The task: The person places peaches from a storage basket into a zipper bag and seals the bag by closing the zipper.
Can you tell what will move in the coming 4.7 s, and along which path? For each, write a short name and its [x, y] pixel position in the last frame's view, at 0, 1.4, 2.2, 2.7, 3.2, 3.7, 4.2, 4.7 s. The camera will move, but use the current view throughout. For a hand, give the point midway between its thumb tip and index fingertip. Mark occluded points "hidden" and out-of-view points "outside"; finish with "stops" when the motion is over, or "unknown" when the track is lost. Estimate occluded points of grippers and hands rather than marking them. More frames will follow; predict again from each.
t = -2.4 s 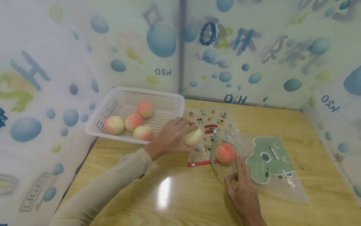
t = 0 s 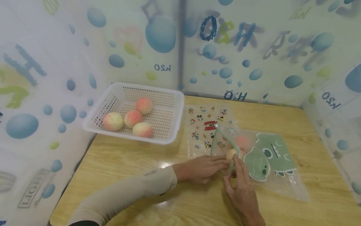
yellow-pink peach: [143, 130] [143, 130] [144, 131] [144, 132] [145, 131] [148, 127] [155, 122] [164, 118]
left hand: [218, 167] [182, 129] [145, 126] [141, 130] [142, 131] [147, 128] [154, 125] [164, 118]

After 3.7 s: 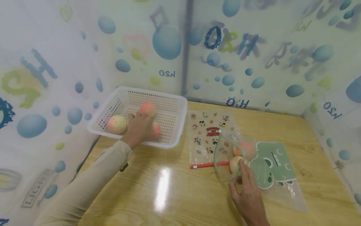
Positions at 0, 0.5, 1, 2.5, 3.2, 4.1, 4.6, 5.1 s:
yellow-pink peach: [152, 130] [159, 126] [169, 121] [212, 144] [223, 157] [229, 152] [236, 153] [237, 152]
left hand: [151, 131] [158, 129] [168, 122] [208, 147] [219, 160] [218, 158] [220, 164] [221, 164]

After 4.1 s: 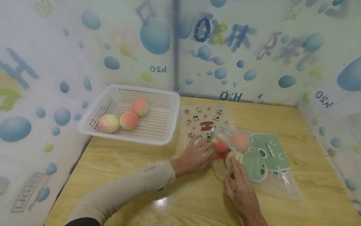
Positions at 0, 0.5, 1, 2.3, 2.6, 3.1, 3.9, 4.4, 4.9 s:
yellow-pink peach: [221, 146] [228, 147] stops
left hand: [211, 153] [213, 158] [214, 159] [160, 133] [147, 126] [132, 118] [113, 121] [111, 121] [112, 117]

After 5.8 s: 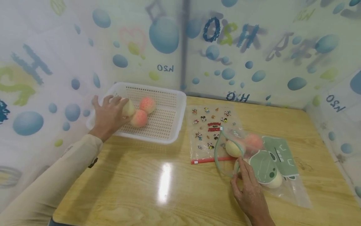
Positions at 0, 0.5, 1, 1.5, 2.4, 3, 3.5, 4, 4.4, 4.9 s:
yellow-pink speckled peach: [126, 109] [136, 108] [148, 111] [158, 113] [174, 117] [186, 121] [199, 136] [215, 149] [226, 159] [226, 160]
pink and yellow peach: [139, 118] [144, 120] [148, 121] [147, 121] stops
left hand: [126, 109] [135, 110] [149, 112] [157, 114] [173, 118] [185, 123] [197, 140] [212, 152] [221, 159] [220, 159]

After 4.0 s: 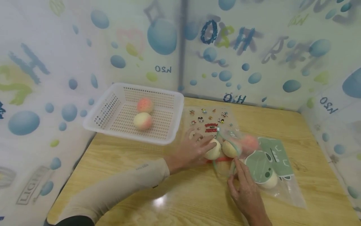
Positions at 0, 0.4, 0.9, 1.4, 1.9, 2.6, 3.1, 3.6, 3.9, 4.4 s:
green dinosaur zipper bag: [260, 164] [260, 164] [260, 163] [260, 163] [261, 163] [262, 163] [263, 163] [265, 162] stops
reddish peach: [249, 144] [249, 144] [249, 144] [249, 144] [249, 144] [249, 144] [249, 144] [264, 141] [268, 140] [269, 140]
yellow-pink peach: hidden hidden hidden hidden hidden hidden hidden [248, 169] [254, 170] [259, 171]
yellow-pink peach: [231, 148] [231, 148] [231, 148] [231, 148] [231, 148] [231, 148] [231, 148] [253, 148] [263, 149] [271, 150]
yellow-pink speckled peach: [212, 149] [222, 159] [223, 160] [224, 160] [227, 159] [229, 159] [229, 159] [234, 160] [238, 161] [248, 161]
pale yellow peach: [269, 179] [269, 179] [269, 179] [269, 179] [269, 179] [269, 179] [269, 179] [282, 177] [288, 177] hidden
left hand: [209, 153] [217, 159] [217, 159] [216, 160] [216, 159] [218, 137] [222, 134] [223, 132] [227, 131] [227, 128]
right hand: [231, 168] [229, 168] [226, 168] [224, 169] [226, 169] [230, 169] [239, 169] [247, 170] [258, 169] [276, 173]

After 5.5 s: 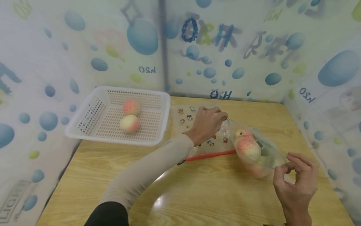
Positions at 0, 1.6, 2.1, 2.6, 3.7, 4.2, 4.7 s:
green dinosaur zipper bag: [257, 153] [284, 141] [288, 141] [287, 148] [256, 167] [252, 166] [251, 166]
yellow-pink speckled peach: [248, 150] [262, 144] [266, 145] [264, 149] hidden hidden hidden
left hand: [224, 118] [248, 102] [250, 99] [250, 114] [243, 136] [240, 136] [237, 135]
right hand: [286, 162] [351, 147] unknown

